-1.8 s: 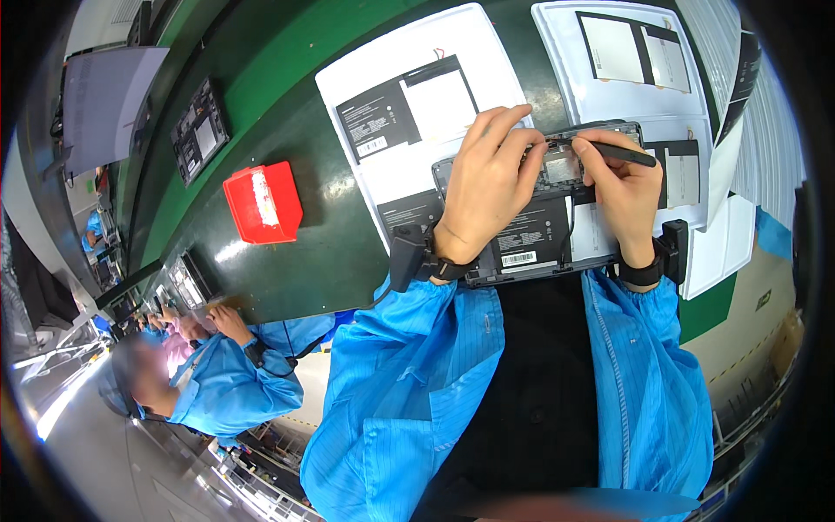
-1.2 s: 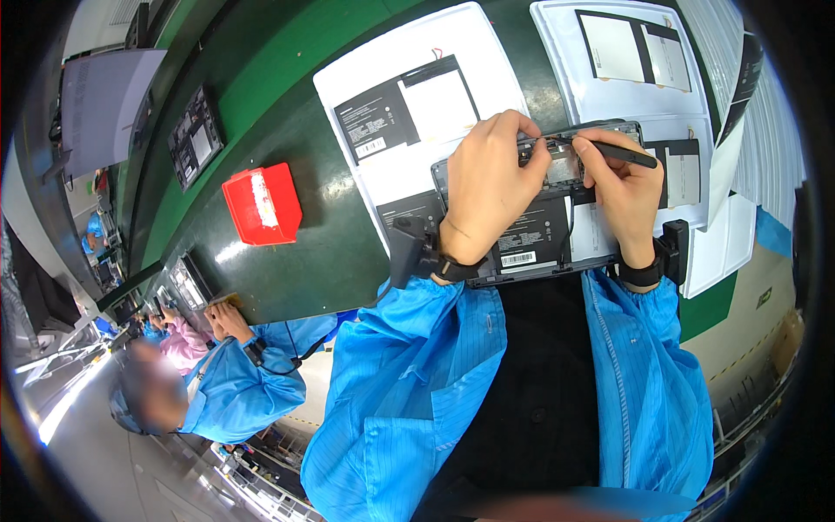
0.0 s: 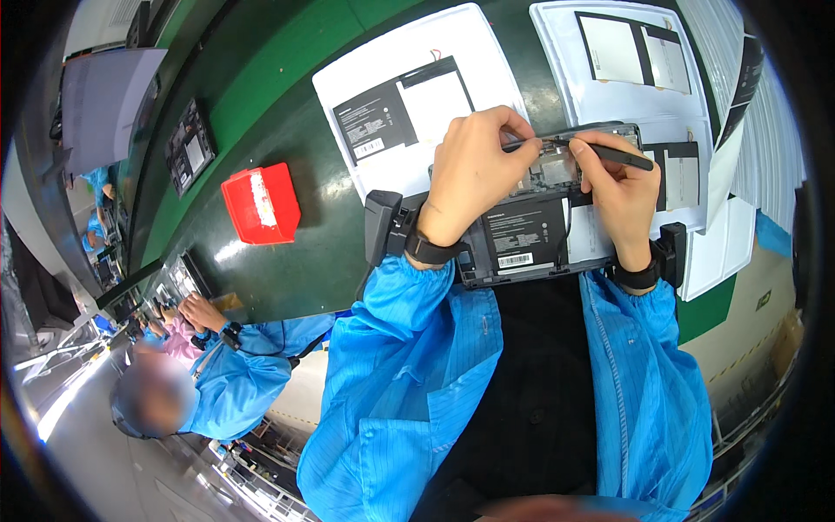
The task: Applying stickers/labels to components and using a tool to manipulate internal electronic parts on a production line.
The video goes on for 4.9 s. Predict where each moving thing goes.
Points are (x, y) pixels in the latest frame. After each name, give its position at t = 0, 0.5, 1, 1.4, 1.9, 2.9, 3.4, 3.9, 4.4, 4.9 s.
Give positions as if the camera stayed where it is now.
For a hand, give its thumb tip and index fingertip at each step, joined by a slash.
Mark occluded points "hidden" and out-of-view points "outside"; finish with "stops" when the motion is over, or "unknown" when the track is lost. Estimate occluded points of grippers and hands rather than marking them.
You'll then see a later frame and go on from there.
black tweezers: (611, 154) (625, 154) (595, 158) (599, 156) (636, 145) (676, 170) (675, 173) (684, 186) (641, 215) (603, 185)
open tablet chassis with battery: (543, 206) (543, 206) (543, 206) (543, 206) (530, 219) (205, 35) stops
open tablet chassis with battery: hidden hidden hidden hidden hidden outside outside outside (516, 220) (520, 222)
left hand: (533, 144)/(519, 139) (532, 179)/(546, 147) (534, 184)/(541, 150) (533, 184)/(536, 150) (479, 231)/(437, 188) outside outside outside (431, 267)/(426, 253) (510, 163)/(506, 148)
right hand: (574, 151)/(574, 138) (584, 149)/(583, 135) (565, 157)/(563, 141) (568, 156)/(567, 141) (609, 134)/(606, 122) (657, 156)/(657, 147) (655, 158)/(657, 149) (663, 172)/(665, 161) (602, 207)/(607, 185) (566, 179)/(570, 157)

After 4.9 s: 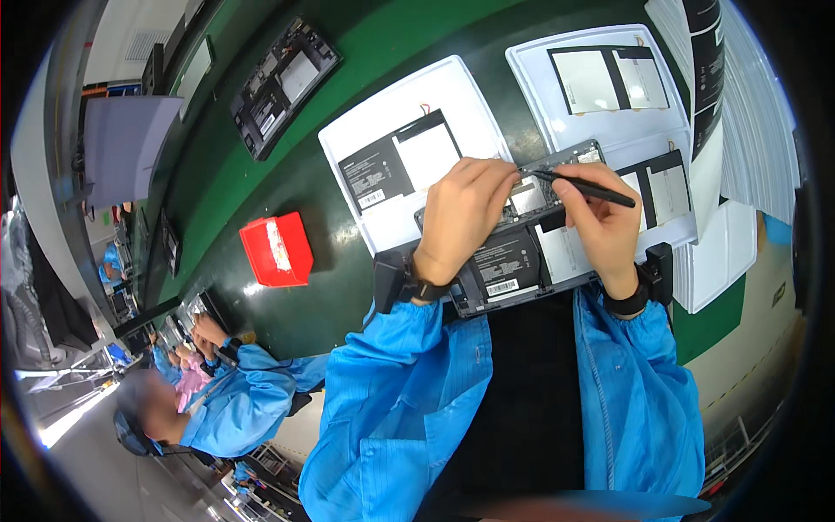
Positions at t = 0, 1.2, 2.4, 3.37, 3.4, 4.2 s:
black tweezers: (587, 187) (560, 186) (598, 180) (575, 181) stops
left hand: (512, 183)/(507, 171) (496, 186)/(494, 177) (278, 242)/(273, 241) (510, 186)/(505, 175) stops
right hand: (557, 187)/(558, 169) (532, 190)/(529, 176) (570, 178)/(570, 166) (551, 182)/(551, 165) stops

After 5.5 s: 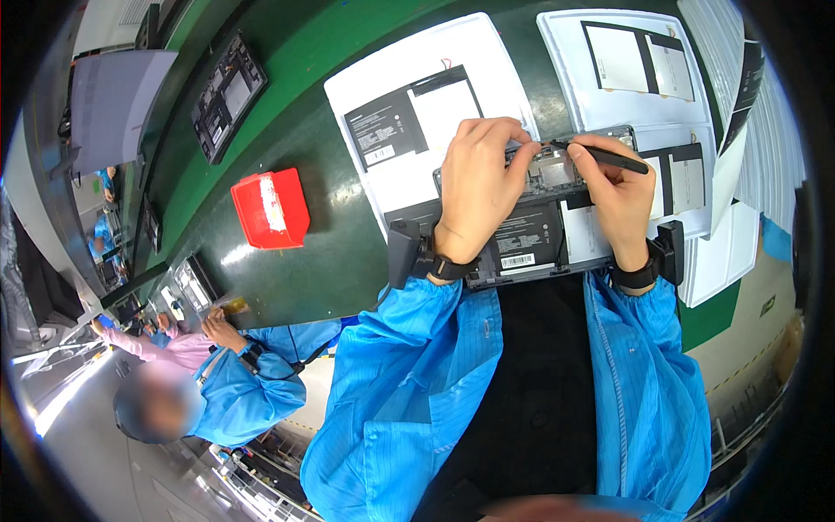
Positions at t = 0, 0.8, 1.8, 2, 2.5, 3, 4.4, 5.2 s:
black tweezers: (603, 155) (587, 157) (634, 144) (673, 165) (670, 185) (672, 193) (622, 180) (586, 155)
open tablet chassis with battery: (543, 209) (543, 209) (537, 211) (549, 196) outside outside stops
open tablet chassis with battery: hidden hidden outside outside outside outside (553, 198) (546, 190)
left hand: (529, 149)/(521, 142) (512, 186)/(536, 153) (462, 223)/(437, 184) (466, 207)/(449, 159) (266, 43)/(266, 34) outside (478, 184)/(457, 165) (530, 142)/(531, 132)
right hand: (574, 153)/(576, 140) (564, 158)/(563, 142) (597, 137)/(595, 126) (643, 146)/(643, 134) (656, 172)/(660, 165) (658, 177)/(665, 170) (596, 174)/(596, 161) (560, 153)/(562, 138)

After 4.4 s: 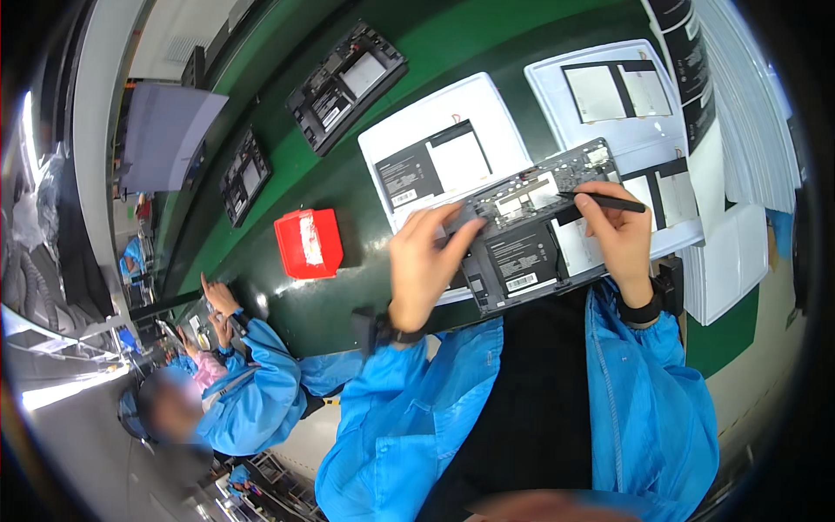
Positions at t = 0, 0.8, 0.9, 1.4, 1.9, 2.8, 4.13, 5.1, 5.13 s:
black tweezers: (604, 201) (567, 185) (567, 184) (564, 185) (572, 181) (583, 175) (577, 172) (564, 180) (564, 179)
left hand: (475, 224)/(456, 209) (517, 183)/(517, 174) (516, 184)/(516, 174) (516, 184)/(517, 173) (520, 185)/(521, 174) (362, 217)/(348, 203) (520, 177)/(513, 169) (511, 213)/(524, 181) (511, 213)/(524, 180)
right hand: (578, 200)/(578, 189) (544, 188)/(545, 174) (544, 186)/(544, 174) (541, 186)/(541, 174) (547, 184)/(544, 172) (559, 179)/(557, 166) (557, 173)/(556, 163) (546, 182)/(545, 169) (546, 182)/(545, 170)

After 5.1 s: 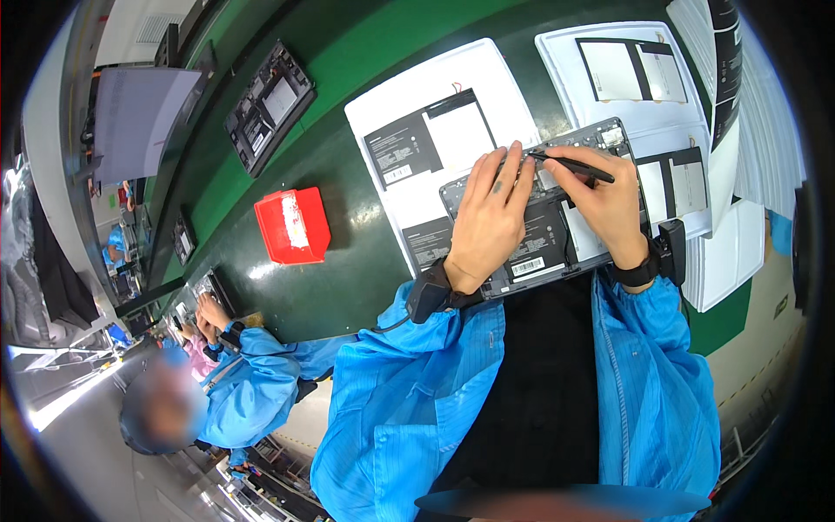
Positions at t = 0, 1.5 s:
black tweezers: (574, 164) (649, 153)
left hand: (511, 196)/(527, 161) (478, 238)/(441, 197)
right hand: (554, 166)/(553, 152) (645, 146)/(631, 146)

